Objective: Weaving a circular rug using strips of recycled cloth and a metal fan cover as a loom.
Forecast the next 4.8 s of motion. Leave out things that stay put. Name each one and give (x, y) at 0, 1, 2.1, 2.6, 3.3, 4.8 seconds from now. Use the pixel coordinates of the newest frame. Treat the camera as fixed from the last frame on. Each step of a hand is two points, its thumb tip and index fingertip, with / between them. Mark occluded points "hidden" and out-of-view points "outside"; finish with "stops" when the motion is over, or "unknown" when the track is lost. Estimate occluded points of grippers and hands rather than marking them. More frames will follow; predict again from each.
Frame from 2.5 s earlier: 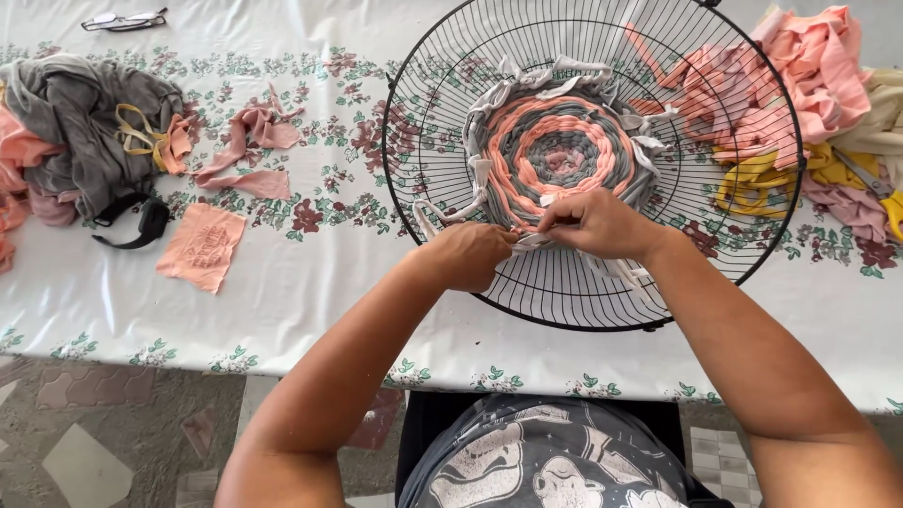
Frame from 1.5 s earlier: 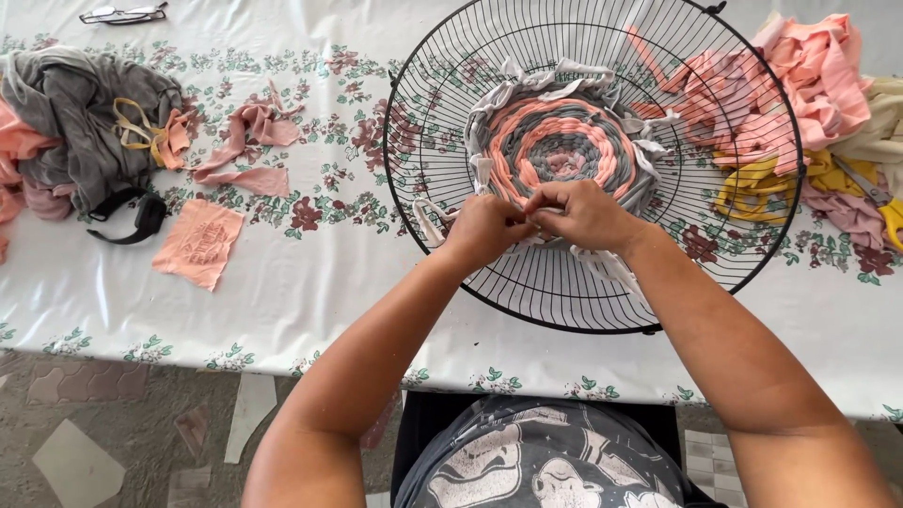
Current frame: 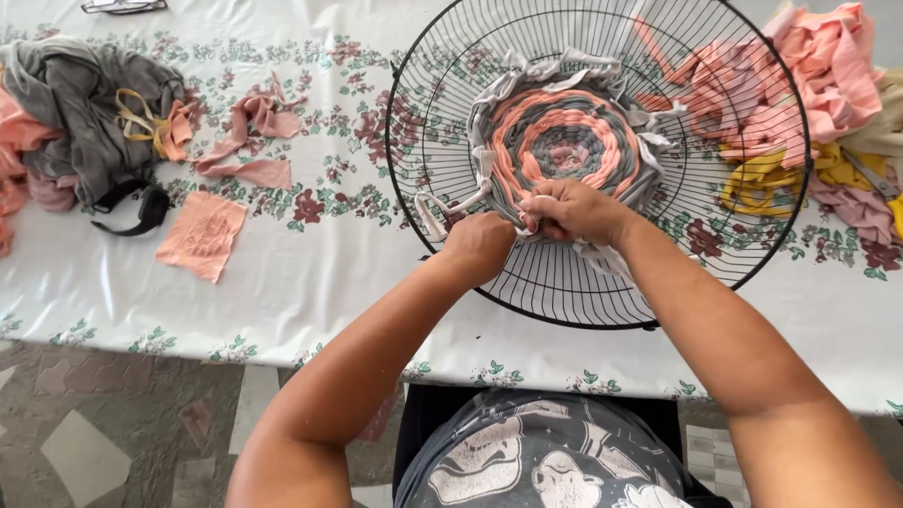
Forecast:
white cloth strip: (523, 230) (513, 240) (541, 214) (517, 230) (523, 215) (511, 214)
left hand: (495, 246)/(495, 248) (483, 253)/(496, 250) (533, 232)/(536, 223) (527, 219)/(530, 209) (523, 219)/(520, 210) (486, 200)/(503, 193)
right hand: (526, 202)/(534, 223) (525, 246)/(518, 241) (531, 203)/(538, 197) (501, 239)/(496, 228) (524, 213)/(516, 208) (551, 225)/(547, 224)

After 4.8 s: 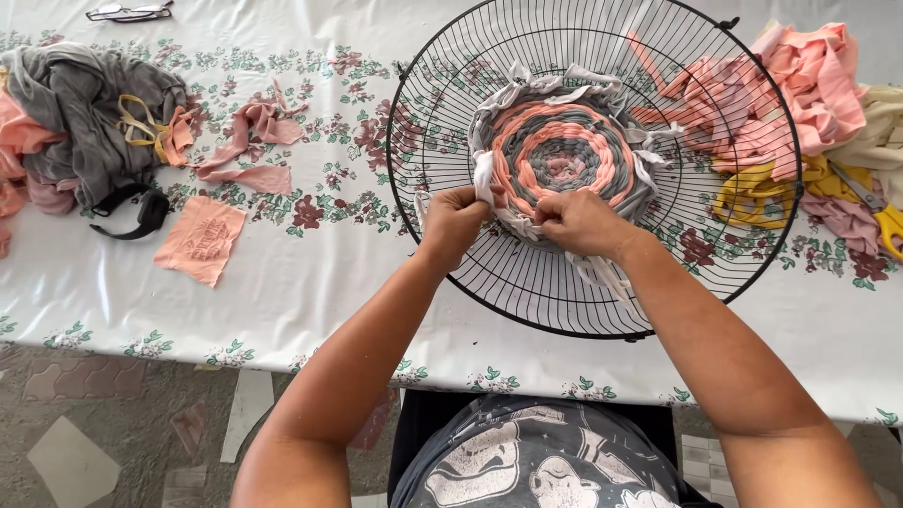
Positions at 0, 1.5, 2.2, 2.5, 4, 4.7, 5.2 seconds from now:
white cloth strip: (511, 220) (529, 240) (559, 235) (589, 249) (613, 260) (618, 254) (645, 260)
left hand: (486, 207)/(502, 200) (473, 244)/(489, 242) (538, 243)/(528, 233) (565, 254)/(564, 231) (587, 250)/(594, 247) (591, 251)/(599, 237) (600, 246)/(615, 210)
right hand: (550, 232)/(546, 231) (557, 213)/(553, 235) (573, 238)/(594, 239) (602, 262)/(606, 255) (620, 262)/(634, 263) (635, 258)/(646, 263) (644, 222)/(642, 211)

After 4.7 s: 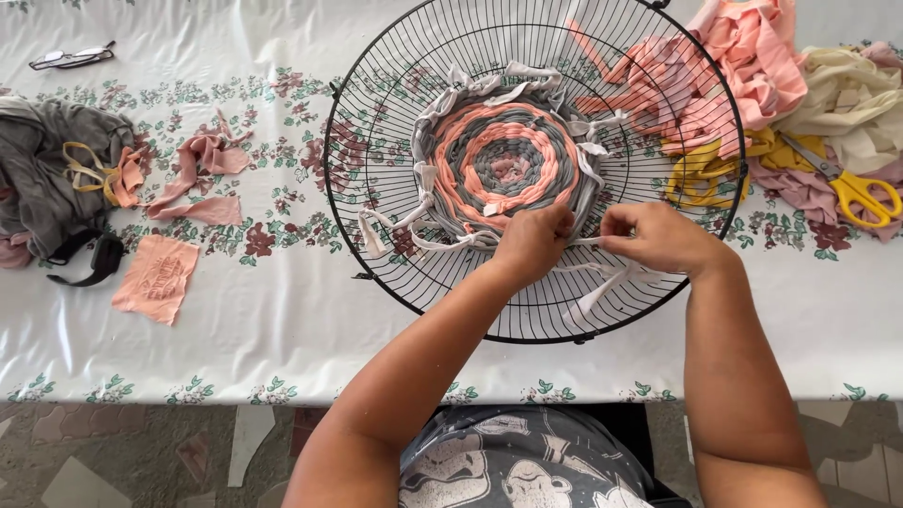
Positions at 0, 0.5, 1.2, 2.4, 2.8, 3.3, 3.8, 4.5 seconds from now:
white cloth strip: (586, 243) (609, 247) (583, 232) (611, 276) (591, 232) (580, 256) (560, 253) (578, 246)
left hand: (560, 242)/(566, 228) (568, 236)/(578, 199) (539, 215)/(543, 213) (701, 206)/(704, 211) (534, 259)/(545, 248) (527, 265)/(536, 257) (537, 245)/(548, 243) (544, 252)/(549, 247)
right hand: (599, 246)/(612, 249) (601, 210)/(598, 199) (606, 223)/(594, 227) (598, 242)/(603, 244) (615, 191)/(593, 206) (593, 228)/(572, 232) (584, 229)/(567, 225) (584, 223)/(586, 214)

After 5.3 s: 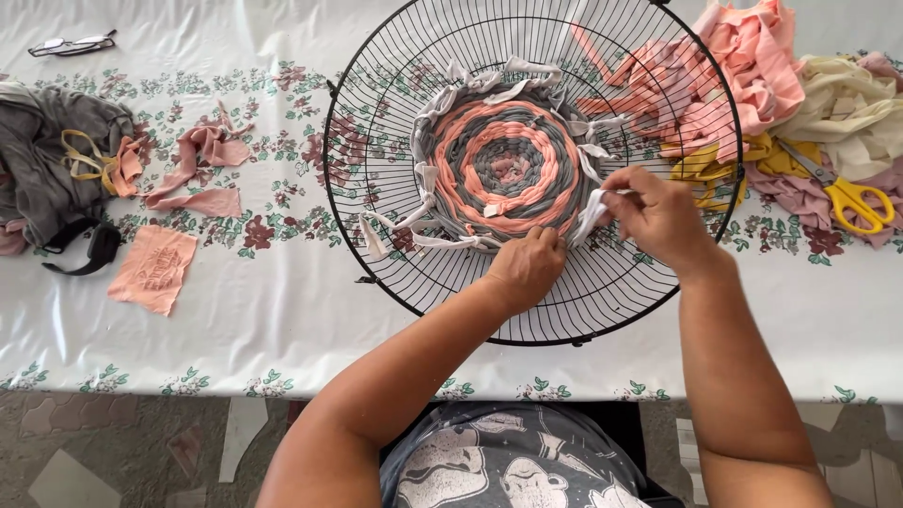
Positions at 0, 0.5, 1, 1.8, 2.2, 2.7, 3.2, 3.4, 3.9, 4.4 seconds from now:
white cloth strip: (588, 219) (564, 229) (566, 240) (562, 254) (570, 252) (562, 254) (570, 245) stops
left hand: (550, 251)/(555, 245) (548, 250)/(555, 240) (546, 254)/(551, 246) (549, 248)/(559, 232) (560, 245)/(564, 235) (548, 252)/(562, 234) (523, 251)/(532, 234) (530, 272)/(541, 231) (547, 260)/(558, 219) (555, 259)/(564, 213)
right hand: (606, 195)/(604, 194) (572, 226)/(566, 221) (569, 248)/(558, 236) (564, 263)/(561, 246) (563, 260)/(559, 242) (562, 263)/(558, 255) (561, 254)/(555, 244) (567, 254)/(552, 244) (572, 259)/(556, 234) (604, 254)/(597, 250)

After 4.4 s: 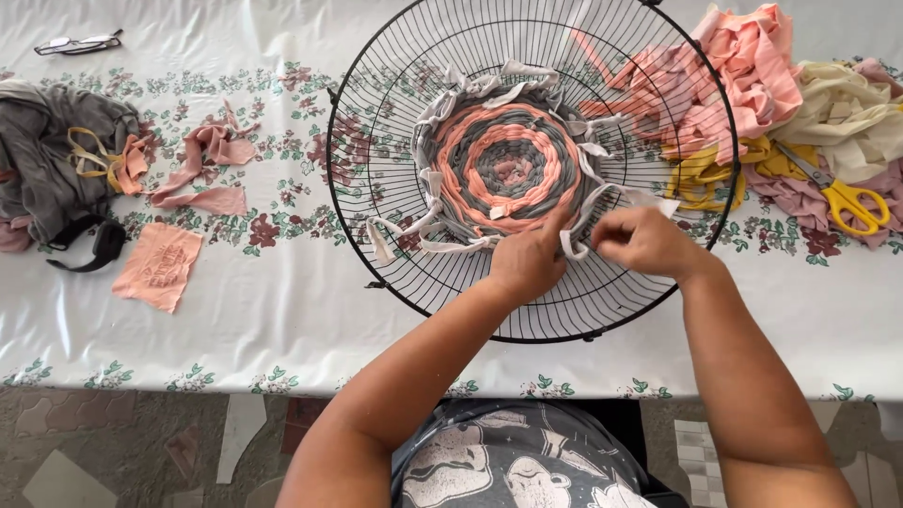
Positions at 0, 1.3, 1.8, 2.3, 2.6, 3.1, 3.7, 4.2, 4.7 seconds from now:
white cloth strip: (571, 246) (584, 242) (587, 247) (579, 243) (554, 245) (577, 251) (584, 273) (599, 276) (562, 279)
left hand: (555, 259)/(564, 214) (568, 251)/(575, 236) (560, 242)/(565, 241) (569, 237)/(558, 239) (503, 248)/(514, 227) (566, 268)/(566, 271) (576, 256)/(585, 251) (580, 264)/(586, 250) (564, 273)/(557, 264)
right hand: (603, 254)/(597, 250) (580, 258)/(594, 237) (592, 257)/(584, 252) (603, 267)/(578, 244) (596, 259)/(575, 239) (584, 252)/(577, 238) (584, 264)/(588, 261) (603, 262)/(588, 265) (581, 270)/(580, 271)

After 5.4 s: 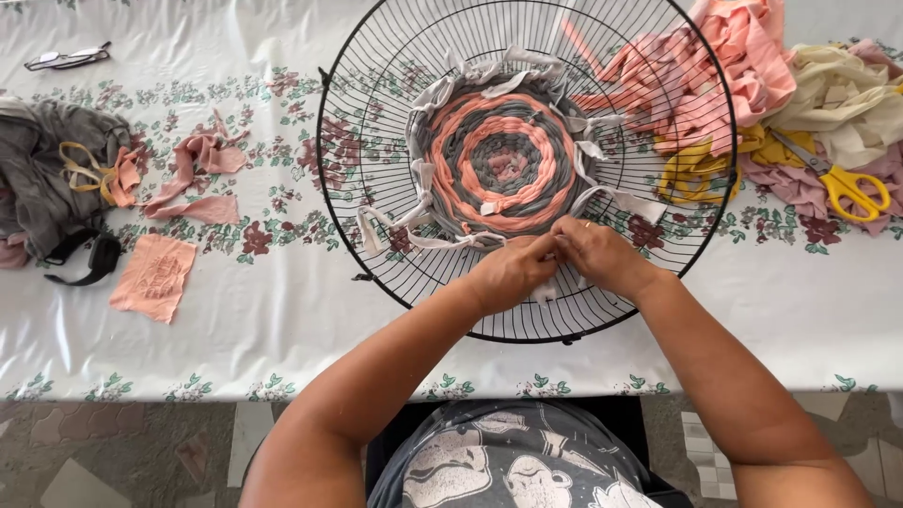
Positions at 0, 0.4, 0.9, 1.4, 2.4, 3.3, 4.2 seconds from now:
white cloth strip: (546, 285) (544, 275) (551, 273) (541, 264) (543, 253) (540, 251) (538, 268)
left hand: (550, 266)/(547, 272) (556, 264)/(544, 262) (543, 253)/(547, 254) (528, 256)/(532, 242) (527, 248)/(527, 246) (516, 263)/(525, 260) (514, 280)/(506, 279)
right hand: (557, 243)/(559, 240) (548, 239)/(552, 233) (542, 225)/(543, 224) (540, 277)/(547, 264) (556, 271)/(554, 265) (557, 251)/(589, 260) (554, 247)/(557, 241)

